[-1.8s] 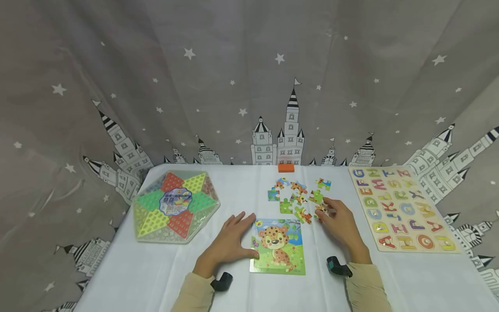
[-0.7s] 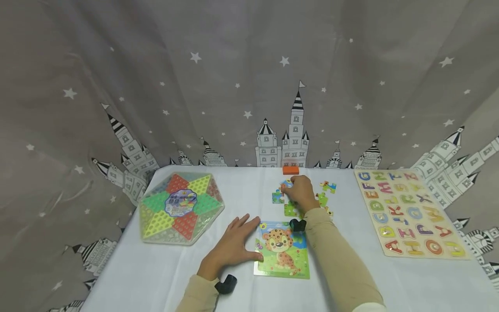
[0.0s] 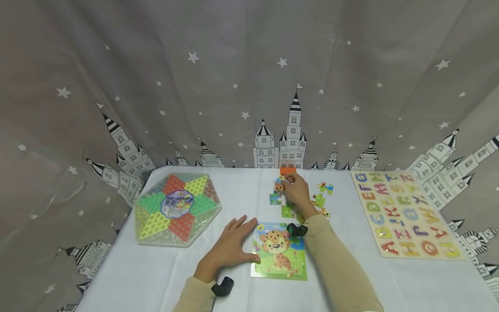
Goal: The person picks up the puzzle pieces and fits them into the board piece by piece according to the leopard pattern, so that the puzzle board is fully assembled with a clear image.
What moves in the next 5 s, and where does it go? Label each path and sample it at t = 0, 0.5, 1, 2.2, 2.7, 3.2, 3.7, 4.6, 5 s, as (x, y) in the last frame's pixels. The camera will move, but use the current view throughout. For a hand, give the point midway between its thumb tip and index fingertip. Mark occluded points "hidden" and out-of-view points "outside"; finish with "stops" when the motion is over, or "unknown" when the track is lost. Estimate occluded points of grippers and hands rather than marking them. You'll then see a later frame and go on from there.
blue sky and leopard ear puzzle piece: (281, 184) (265, 232) stops
teal corner puzzle piece: (275, 198) (275, 198) (275, 198) (275, 198) (274, 198) (274, 198) (272, 196) (286, 224) (295, 234)
right hand: (273, 180) (255, 225) (254, 232) (267, 199) (262, 197) (267, 197) (264, 196) (277, 217) (281, 230)

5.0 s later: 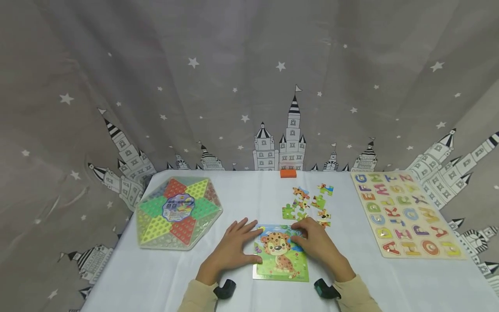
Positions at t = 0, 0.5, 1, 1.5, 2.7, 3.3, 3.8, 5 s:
blue, green and orange puzzle piece: (326, 189) (326, 189) (326, 189) (326, 189) (326, 189) (327, 189) (311, 208) (298, 248)
right hand: (282, 232) (283, 237) (284, 235) (285, 236) (322, 192) (321, 189) (306, 203) (287, 248)

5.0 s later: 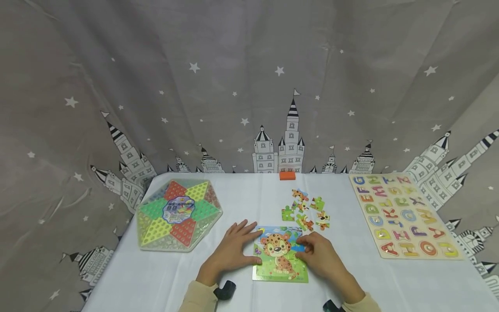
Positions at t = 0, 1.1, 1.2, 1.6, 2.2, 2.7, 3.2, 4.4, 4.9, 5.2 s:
spotted leopard forehead puzzle piece: (299, 195) (299, 195) (299, 195) (299, 195) (298, 194) (275, 234) (276, 236) (280, 237) stops
right hand: (286, 249) (283, 255) (283, 254) (292, 230) (289, 192) (266, 227) (265, 233) (289, 217) (308, 203) (308, 198)

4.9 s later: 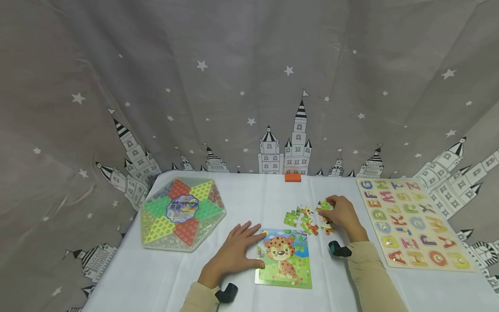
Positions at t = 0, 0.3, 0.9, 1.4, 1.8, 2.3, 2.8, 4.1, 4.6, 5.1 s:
green and orange corner puzzle piece: (324, 206) (324, 204) (299, 265) (300, 269) (300, 273) stops
right hand: (313, 206) (313, 202) (290, 259) (288, 266) (288, 267) (287, 268) (287, 268) (286, 271) (305, 232) (316, 224)

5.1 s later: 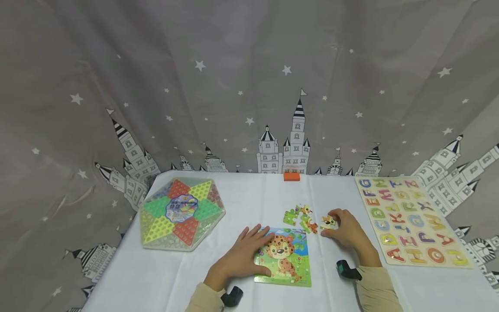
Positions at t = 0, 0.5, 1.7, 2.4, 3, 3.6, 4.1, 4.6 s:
leopard face puzzle piece: (330, 223) (296, 241) (279, 252) stops
leopard paws and grass puzzle piece: (309, 225) (309, 225) (309, 225) (310, 225) (284, 265) (282, 271) stops
right hand: (315, 223) (288, 229) (272, 242) (303, 227) (274, 261) (271, 267) (296, 215) (293, 211)

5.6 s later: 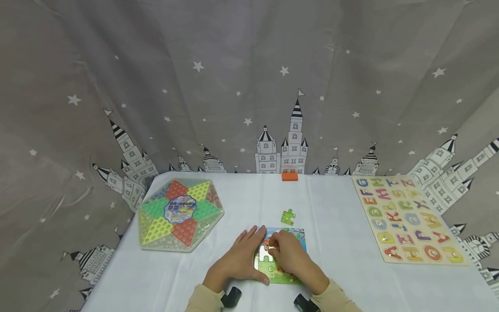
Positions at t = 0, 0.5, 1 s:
right hand: (260, 249) (264, 241) (277, 216)

